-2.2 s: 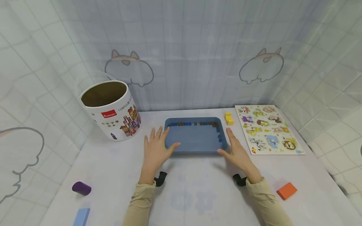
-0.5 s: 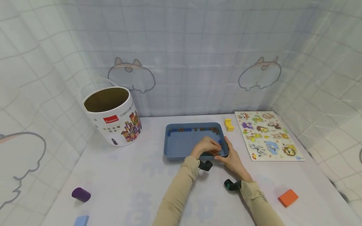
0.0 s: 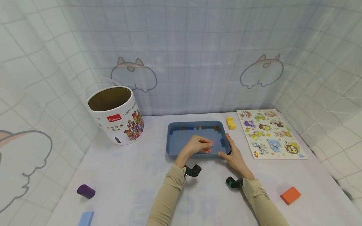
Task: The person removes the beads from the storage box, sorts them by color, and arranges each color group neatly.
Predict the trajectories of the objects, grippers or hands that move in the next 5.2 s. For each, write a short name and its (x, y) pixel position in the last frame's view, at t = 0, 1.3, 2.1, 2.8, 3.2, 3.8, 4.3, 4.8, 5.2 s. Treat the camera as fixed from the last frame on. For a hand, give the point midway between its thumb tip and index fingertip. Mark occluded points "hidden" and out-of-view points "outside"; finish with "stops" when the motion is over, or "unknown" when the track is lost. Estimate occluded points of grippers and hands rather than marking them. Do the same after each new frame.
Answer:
blue glass bead: (212, 145) (219, 175) stops
blue glass bead: hidden hidden hidden hidden (211, 161) (215, 175) stops
left hand: (209, 146) (215, 152) (217, 140) (213, 140) (208, 163) (211, 178) (212, 143) (214, 137) (217, 137)

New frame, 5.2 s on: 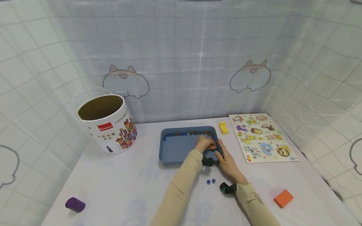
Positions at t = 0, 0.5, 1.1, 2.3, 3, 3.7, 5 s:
brown glass bead: hidden hidden (208, 151) (216, 195) stops
left hand: (210, 142) (210, 143) (204, 153) (206, 158) (207, 139) (209, 140) (202, 185)

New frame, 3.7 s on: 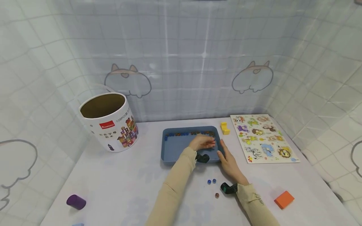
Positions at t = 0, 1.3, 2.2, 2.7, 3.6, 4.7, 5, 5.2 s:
brown glass bead: hidden hidden hidden hidden hidden (209, 163) (210, 192) (211, 196)
left hand: (210, 140) (202, 185) (206, 135) (209, 136) (208, 138) (206, 163) (206, 193) (207, 198)

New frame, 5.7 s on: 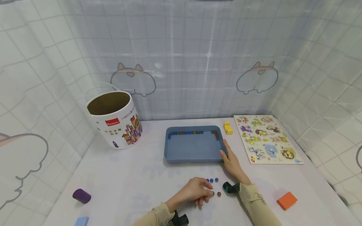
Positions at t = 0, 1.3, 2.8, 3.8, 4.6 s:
brown glass bead: hidden hidden (207, 186) (210, 194) (210, 194)
left hand: (209, 195) (211, 138) (204, 186) (207, 198) (207, 135)

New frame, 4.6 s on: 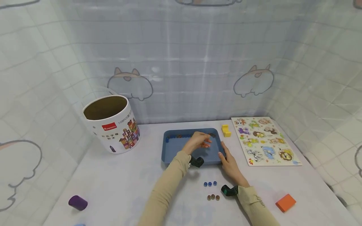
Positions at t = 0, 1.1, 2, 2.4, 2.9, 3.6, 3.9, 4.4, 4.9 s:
brown glass bead: hidden (212, 140) (203, 197) stops
left hand: (205, 137) (208, 139) (199, 199) (201, 199) (202, 148) (208, 136) (211, 137) (214, 148) (213, 150)

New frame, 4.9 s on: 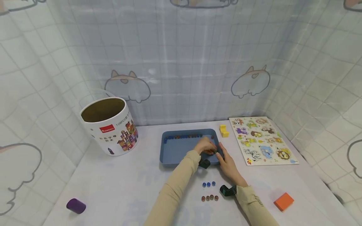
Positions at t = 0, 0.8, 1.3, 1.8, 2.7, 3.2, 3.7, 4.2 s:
brown glass bead: hidden (199, 150) (197, 197) stops
brown glass bead: (207, 135) (207, 135) (207, 135) (207, 135) hidden hidden (208, 146) (193, 185)
left hand: (212, 150) (195, 151) (193, 198) (196, 181) (204, 137) (211, 144) (203, 149) (188, 189)

